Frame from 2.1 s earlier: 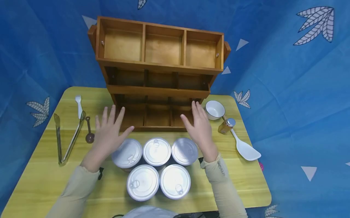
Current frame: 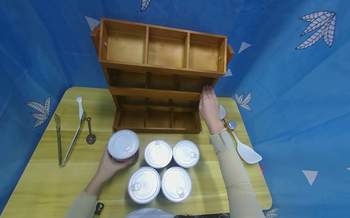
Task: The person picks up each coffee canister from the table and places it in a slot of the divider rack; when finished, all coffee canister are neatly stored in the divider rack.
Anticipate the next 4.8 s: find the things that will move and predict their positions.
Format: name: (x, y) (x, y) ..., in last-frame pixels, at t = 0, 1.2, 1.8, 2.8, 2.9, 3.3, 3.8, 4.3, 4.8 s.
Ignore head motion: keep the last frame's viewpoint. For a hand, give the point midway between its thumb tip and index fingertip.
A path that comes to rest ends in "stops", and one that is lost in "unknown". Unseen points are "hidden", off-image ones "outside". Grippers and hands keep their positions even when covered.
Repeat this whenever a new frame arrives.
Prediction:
red-brown coffee canister with white lid: (124, 148) (129, 117) (129, 110) stops
left hand: (126, 148) (130, 115) (130, 109) (128, 122) (129, 131) (146, 150) (158, 156) (157, 155) (155, 150)

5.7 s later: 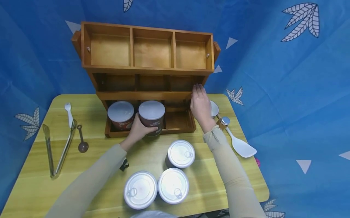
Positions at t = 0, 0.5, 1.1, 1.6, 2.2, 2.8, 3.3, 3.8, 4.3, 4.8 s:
brown coffee canister with white lid: (180, 155) (180, 155) (180, 155) (180, 155) (180, 155) (181, 155) (180, 147) (179, 127) (181, 118) (181, 114)
left hand: (152, 118) (152, 113) (152, 115) (149, 128) (172, 155) (180, 156) (179, 146) (178, 127) (180, 117) (180, 112)

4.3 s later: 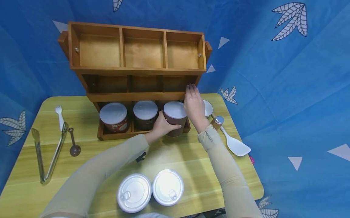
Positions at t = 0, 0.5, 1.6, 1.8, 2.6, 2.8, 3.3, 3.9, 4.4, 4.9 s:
large blue coffee canister with white lid: (135, 193) (135, 193) (135, 193) (135, 193) (135, 193) (135, 193) (133, 192) (106, 149) (77, 60) (80, 23)
left hand: (174, 117) (174, 113) (172, 123) (158, 135) (125, 189) (131, 193) (134, 192) (106, 151) (86, 67) (86, 28)

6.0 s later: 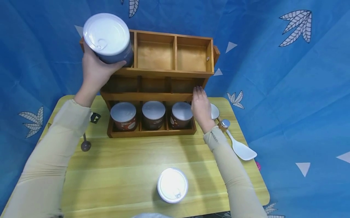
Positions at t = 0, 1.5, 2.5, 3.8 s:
large blue coffee canister with white lid: (172, 185) (172, 185) (171, 181) (154, 41)
left hand: (111, 47) (159, 176) (169, 182) (154, 52)

